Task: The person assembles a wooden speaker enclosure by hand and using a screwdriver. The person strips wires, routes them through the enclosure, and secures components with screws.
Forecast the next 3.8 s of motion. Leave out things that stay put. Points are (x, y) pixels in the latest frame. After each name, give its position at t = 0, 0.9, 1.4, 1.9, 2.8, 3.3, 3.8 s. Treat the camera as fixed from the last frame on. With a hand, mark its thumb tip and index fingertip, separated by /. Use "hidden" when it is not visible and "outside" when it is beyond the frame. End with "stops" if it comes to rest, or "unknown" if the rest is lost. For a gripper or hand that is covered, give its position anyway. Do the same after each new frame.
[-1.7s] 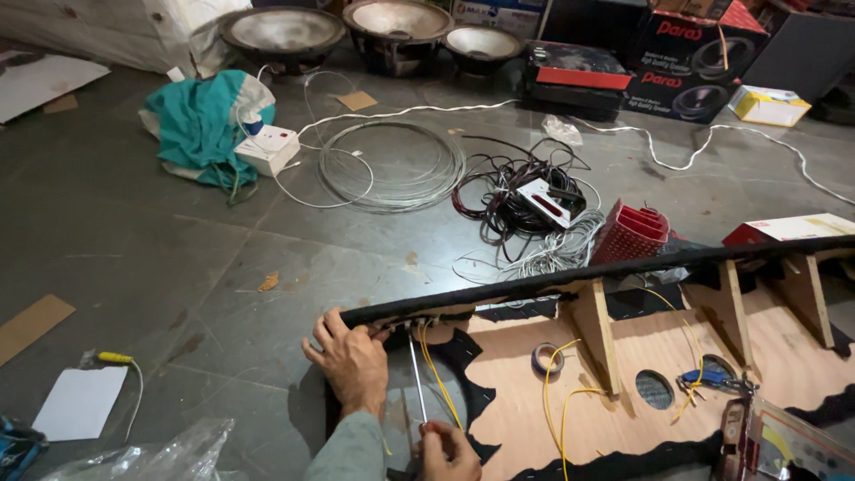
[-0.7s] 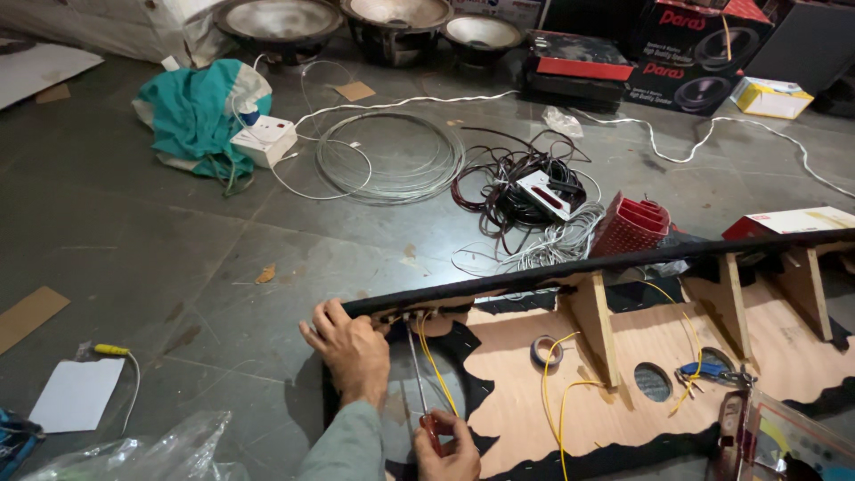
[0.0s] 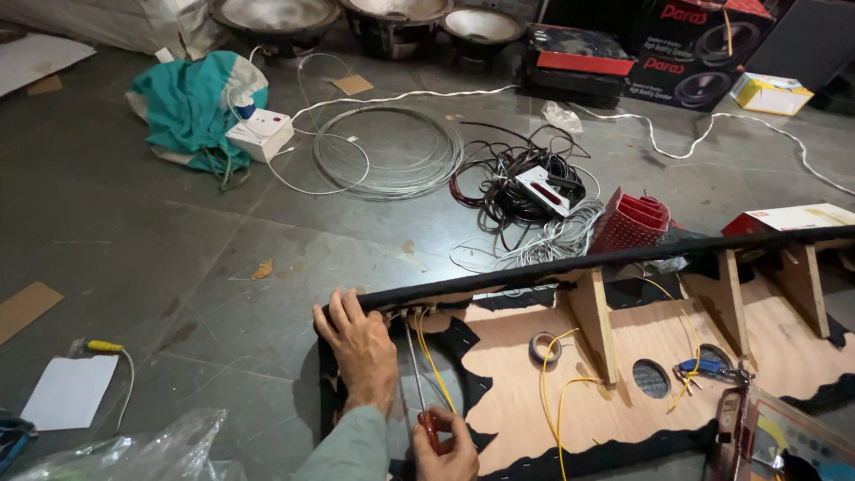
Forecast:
red-handled screwdriver: (423, 412) (419, 413) (415, 418) (395, 423) (409, 418) (417, 418) (416, 420)
left hand: (380, 317)/(374, 318) (397, 315)/(385, 314) (421, 319)/(411, 316) (424, 324)/(416, 317) (408, 328)/(405, 317) (405, 326)/(406, 317) (413, 327)/(405, 322)
right hand: (418, 429)/(433, 408) (411, 429)/(428, 410) (406, 436)/(429, 410) (395, 443)/(405, 430) (406, 443)/(421, 418) stops

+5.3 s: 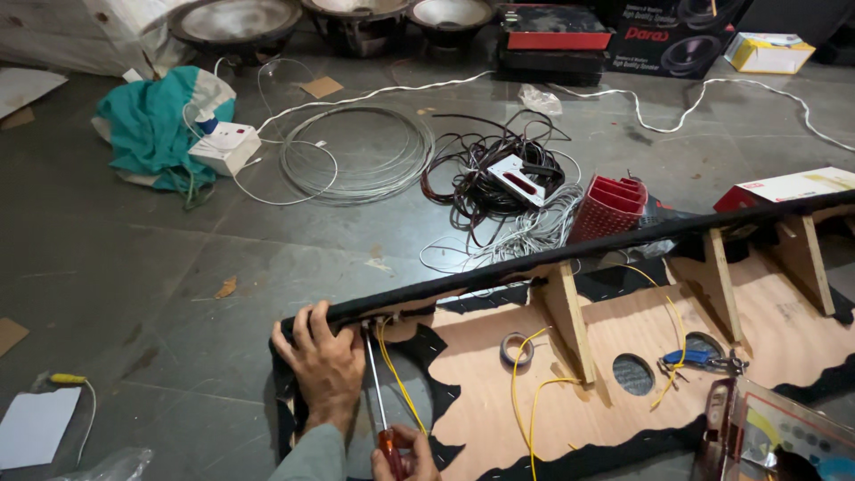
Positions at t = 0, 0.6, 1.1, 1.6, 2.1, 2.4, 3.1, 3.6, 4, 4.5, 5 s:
right hand: (380, 451)/(396, 427) (380, 451)/(396, 426) (381, 449)/(395, 425) (387, 451)/(403, 426) (386, 452)/(401, 425) (385, 452)/(401, 426) (384, 453)/(399, 427) (388, 447)/(401, 428) (381, 438)/(403, 430) (386, 428)/(397, 435) (387, 429)/(401, 434)

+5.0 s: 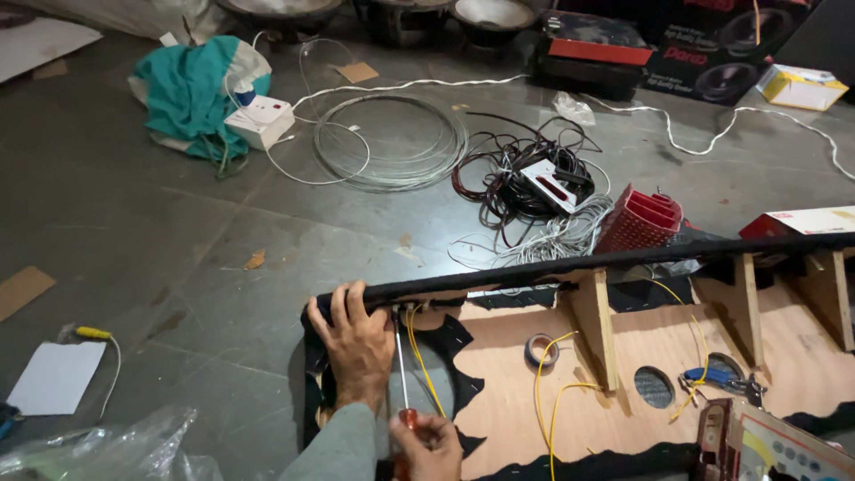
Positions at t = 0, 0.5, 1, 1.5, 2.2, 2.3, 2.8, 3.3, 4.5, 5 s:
red-handled screwdriver: (406, 406) (411, 404) (407, 400) (411, 404) (409, 397) (414, 400) (413, 402) (405, 401) (447, 391) (785, 476)
short yellow wire: (536, 387) (536, 387) (536, 387) (536, 387) (536, 387) (536, 387) (536, 387) (536, 387) (536, 387) (594, 410)
left hand: (389, 309)/(380, 308) (384, 310)/(377, 307) (388, 310)/(379, 307) (386, 309)/(378, 306) (380, 313)/(374, 312) (379, 312)/(374, 311) (380, 311)/(378, 311) (380, 310)/(376, 311) (398, 323)/(390, 311) (582, 334)/(571, 330)
right hand: (404, 412)/(416, 419) (410, 411)/(417, 418) (415, 412)/(407, 419) (417, 407)/(409, 416) (412, 412)/(417, 408) (408, 412)/(425, 406) (415, 411)/(413, 418) (403, 416)/(411, 412) (461, 404)/(449, 410) (748, 476)/(751, 455)

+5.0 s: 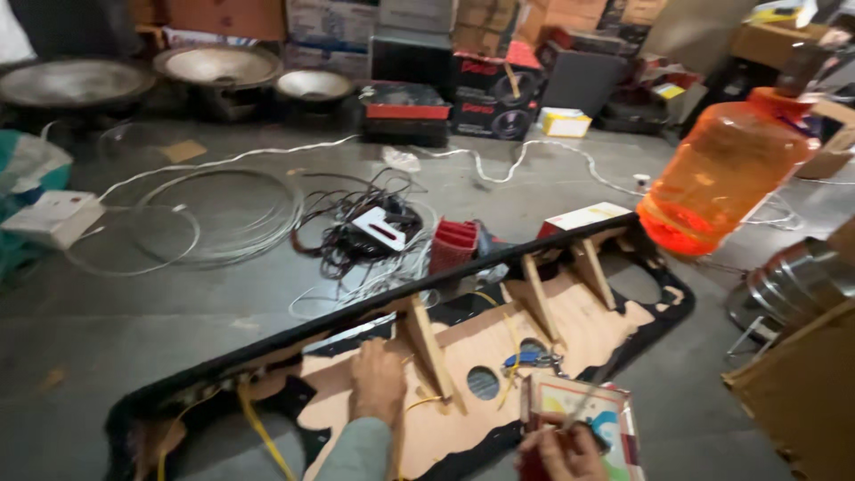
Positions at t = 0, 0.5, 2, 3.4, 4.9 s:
red-handled screwdriver: (568, 425) (501, 453) outside (412, 463) (456, 477)
short yellow wire: (400, 428) (451, 432) outside outside outside
left hand: (403, 362)/(394, 361) (444, 440)/(441, 430) outside outside outside
right hand: (545, 436)/(546, 417) (481, 457)/(494, 429) outside outside outside

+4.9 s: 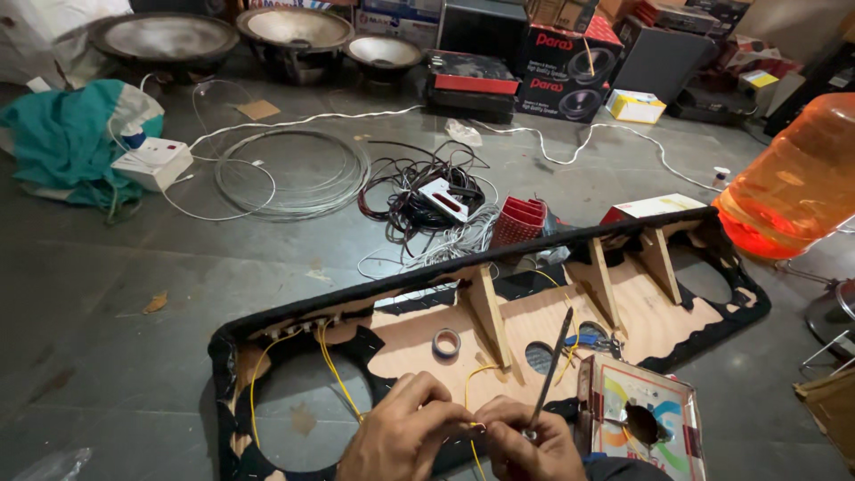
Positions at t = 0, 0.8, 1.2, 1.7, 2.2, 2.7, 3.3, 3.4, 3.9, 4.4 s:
red-handled screwdriver: (533, 422) (539, 419) (550, 422) (551, 433) (548, 435) (537, 384) (525, 397) (510, 370) (471, 422) (501, 421)
short yellow wire: (474, 425) (483, 424) (491, 431) (486, 431) (485, 430) hidden hidden hidden hidden outside
left hand: (461, 427)/(464, 414) (474, 434)/(473, 421) (482, 442)/(478, 424) (468, 440)/(474, 419) (475, 439)/(477, 423) outside (401, 442)/(394, 421) (387, 429)/(379, 410) (272, 366)/(259, 363) (241, 402)/(243, 408)
right hand: (497, 427)/(485, 426) (496, 429)/(491, 422) (502, 434)/(501, 429) (501, 441)/(499, 429) (498, 434)/(497, 427) (516, 379)/(507, 372) (501, 385)/(492, 380) (498, 375)/(487, 371) (445, 432)/(476, 431) (471, 414)/(520, 404)

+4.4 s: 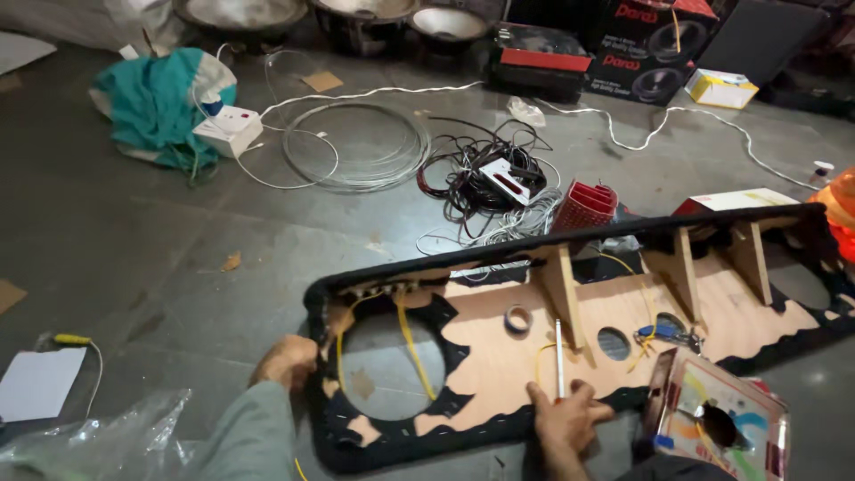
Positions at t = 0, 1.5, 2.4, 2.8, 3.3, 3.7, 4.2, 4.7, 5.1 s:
red-handled screwdriver: (561, 395) (421, 394) (408, 389) (408, 392) (406, 388) (405, 388) (410, 387) (420, 390) (412, 385)
short yellow wire: (299, 469) (300, 353) (373, 304) (370, 305) (369, 304) (369, 305) (372, 302) (378, 307) (372, 301)
left hand: (313, 354)/(313, 359) (369, 305)/(365, 298) (371, 307)/(365, 301) (372, 308)/(365, 301) (373, 308)/(367, 301) (372, 307)/(364, 301) (370, 305)/(365, 300) (373, 311)/(371, 303) (366, 305)/(362, 298)
right hand: (532, 386)/(581, 382) (417, 399)/(422, 394) (408, 402)/(408, 393) (408, 399)/(408, 391) (406, 399)/(406, 391) (408, 398)/(406, 390) (416, 397)/(414, 388) (421, 400)/(421, 390) (413, 398)/(413, 389)

